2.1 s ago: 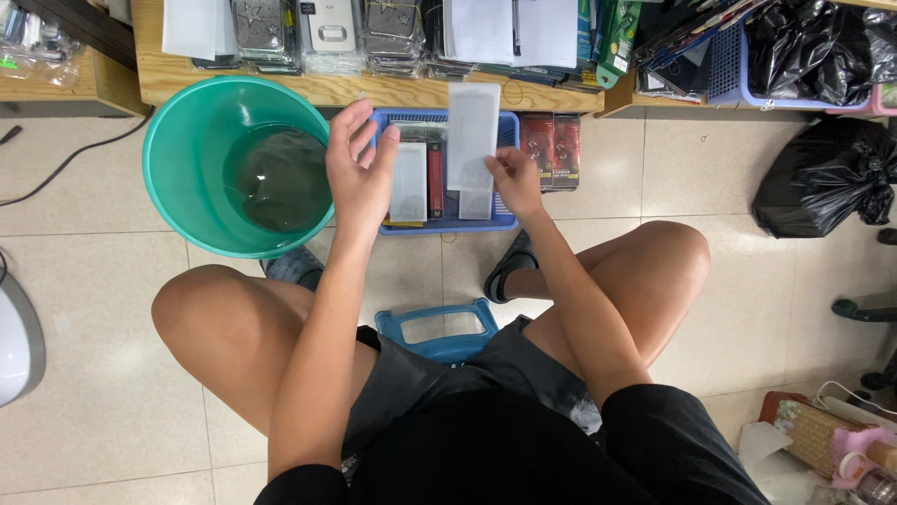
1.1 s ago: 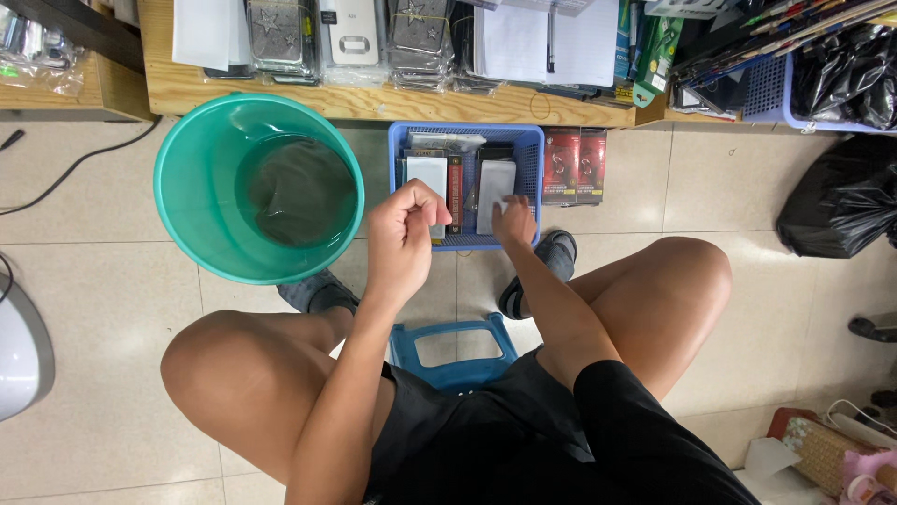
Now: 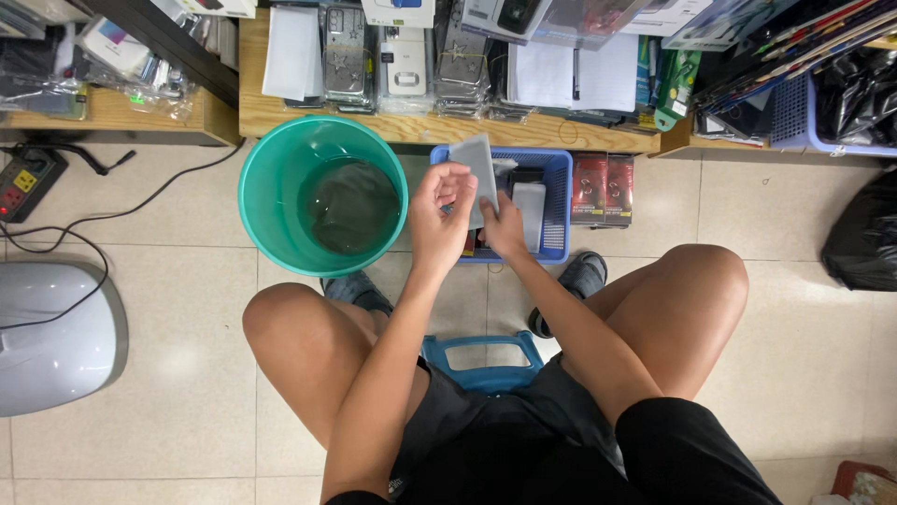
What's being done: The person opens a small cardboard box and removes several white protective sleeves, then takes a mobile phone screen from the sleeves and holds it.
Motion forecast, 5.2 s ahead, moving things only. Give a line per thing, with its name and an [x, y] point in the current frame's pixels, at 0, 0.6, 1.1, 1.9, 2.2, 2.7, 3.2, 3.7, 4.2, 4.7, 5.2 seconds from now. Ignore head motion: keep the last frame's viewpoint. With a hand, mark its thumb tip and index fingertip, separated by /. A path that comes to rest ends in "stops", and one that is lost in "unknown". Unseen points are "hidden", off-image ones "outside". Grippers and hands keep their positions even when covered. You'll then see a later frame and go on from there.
white protective sleeve: [474, 178] [525, 222] [552, 216] [535, 216] [518, 210] [496, 215] [497, 207] [499, 209] [543, 223] [543, 223] [565, 245]
black glass phone screen: hidden hidden hidden hidden hidden hidden [465, 147] [485, 145] [555, 196] [562, 192] [595, 192]
left hand: [471, 180]/[466, 171] [520, 177]/[442, 157] [517, 187]/[479, 148] [508, 197]/[447, 150] [510, 194]/[465, 153] [508, 192]/[452, 157] [518, 200]/[457, 164] [517, 203]/[453, 151] [523, 245]/[522, 181] [526, 247]/[521, 182] [556, 270]/[547, 199]
right hand: [486, 197]/[484, 199] [515, 248]/[519, 233] [526, 272]/[530, 249] [519, 263]/[529, 267] [509, 254]/[522, 258] [494, 257]/[520, 260] [500, 251]/[525, 261] [508, 254]/[514, 242] [573, 185]/[566, 196] [595, 178]/[583, 186] [594, 228]/[591, 167]

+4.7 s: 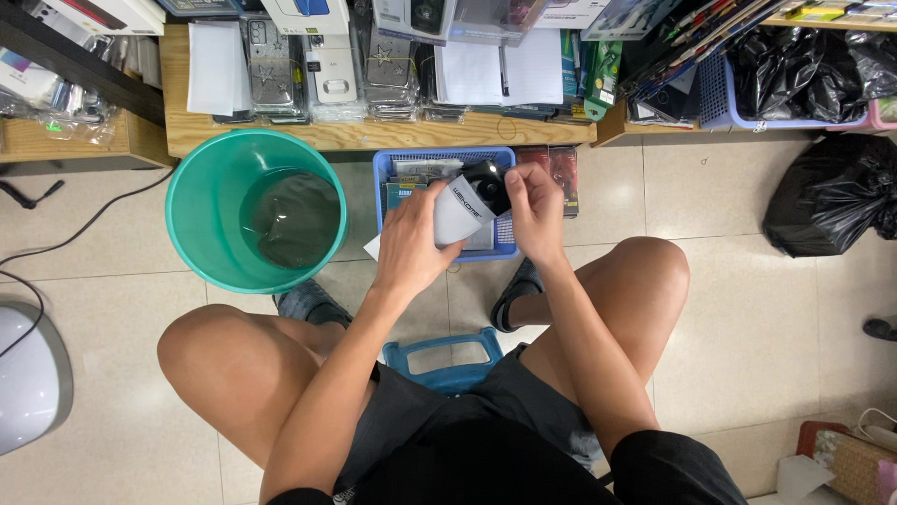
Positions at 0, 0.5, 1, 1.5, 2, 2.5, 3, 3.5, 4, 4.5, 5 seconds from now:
white protective sleeve: [444, 220] [457, 241] [435, 222] [430, 173] [422, 168] [425, 183] [434, 190] [438, 193] [443, 194] [431, 188] [442, 207]
black glass phone screen: [485, 188] [505, 186] [583, 157] [469, 210] [454, 210] [457, 213] [462, 212] [461, 215] [461, 216] [464, 206] [470, 207]
left hand: [457, 245]/[443, 182] [481, 266]/[468, 196] [462, 214]/[405, 163] [426, 186]/[429, 165] [422, 186]/[416, 161] [429, 188]/[395, 157] [441, 188]/[431, 166] [445, 193]/[442, 182] [450, 198]/[448, 184] [434, 184]/[436, 178] [444, 195]/[448, 178]
right hand: [515, 172]/[505, 181] [506, 221]/[501, 162] [630, 159]/[572, 121] [502, 185]/[445, 191] [483, 188]/[424, 212] [475, 189]/[471, 183] [488, 184]/[474, 185] [483, 187]/[470, 187] [478, 190]/[465, 187] [495, 181]/[484, 181] [496, 187]/[487, 183]

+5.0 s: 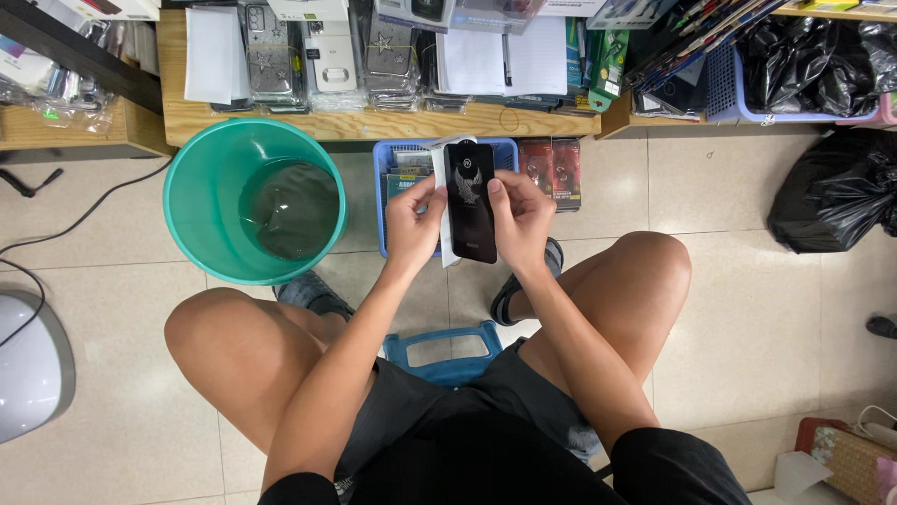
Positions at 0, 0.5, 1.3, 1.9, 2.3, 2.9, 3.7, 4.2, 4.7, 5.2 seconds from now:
white protective sleeve: [443, 201] [438, 198] [424, 196] [412, 185] [417, 176] [423, 184] [409, 184] [428, 193] [436, 213] [452, 239]
black glass phone screen: [471, 201] [467, 200] [448, 193] [446, 188] [448, 188] [453, 190] [524, 181] [510, 199] [530, 169] [567, 151]
left hand: [445, 188]/[449, 171] [439, 183]/[443, 172] [426, 189]/[433, 168] [421, 168]/[429, 156] [429, 173]/[436, 172] [444, 177]/[437, 165] [399, 164]/[391, 145] [415, 162]/[427, 173] [429, 172]/[430, 178] [473, 199]/[470, 207]
right hand: [498, 180]/[488, 176] [495, 179]/[485, 179] [467, 197]/[455, 185] [473, 194]/[473, 188] [473, 190]/[474, 183] [467, 195]/[481, 163] [576, 171]/[497, 168] [563, 186]/[471, 197] [577, 156]/[515, 141] [617, 147]/[547, 124]

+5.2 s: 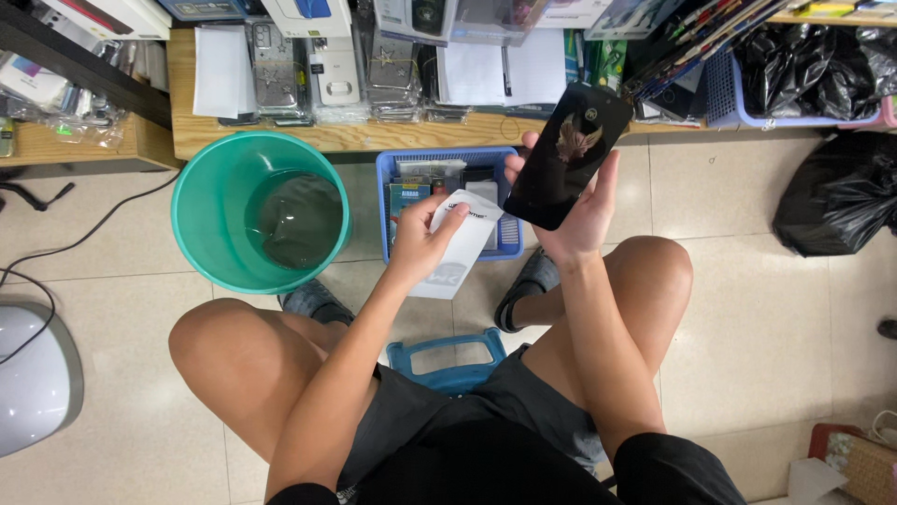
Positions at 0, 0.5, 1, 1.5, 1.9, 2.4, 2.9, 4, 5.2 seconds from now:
white protective sleeve: [454, 245] [466, 256] [462, 258] [459, 259] [481, 274] [473, 268] [456, 257] [463, 227] [487, 218]
black glass phone screen: [566, 157] [545, 164] [543, 166] [540, 165] [524, 173] [506, 194] hidden hidden hidden
left hand: [474, 206]/[471, 214] [483, 225]/[482, 234] [481, 223]/[483, 229] [478, 226]/[481, 232] [489, 241]/[485, 259] [481, 231]/[477, 249] [465, 208]/[463, 230] [463, 217]/[457, 200] [469, 261]/[467, 262]
right hand: [615, 152]/[546, 131] [595, 153]/[523, 139] [591, 157]/[519, 145] [589, 159]/[517, 148] [566, 168]/[502, 150] [570, 158]/[531, 142] [479, 208]/[478, 192] [481, 200]/[485, 181] [500, 229]/[502, 224]

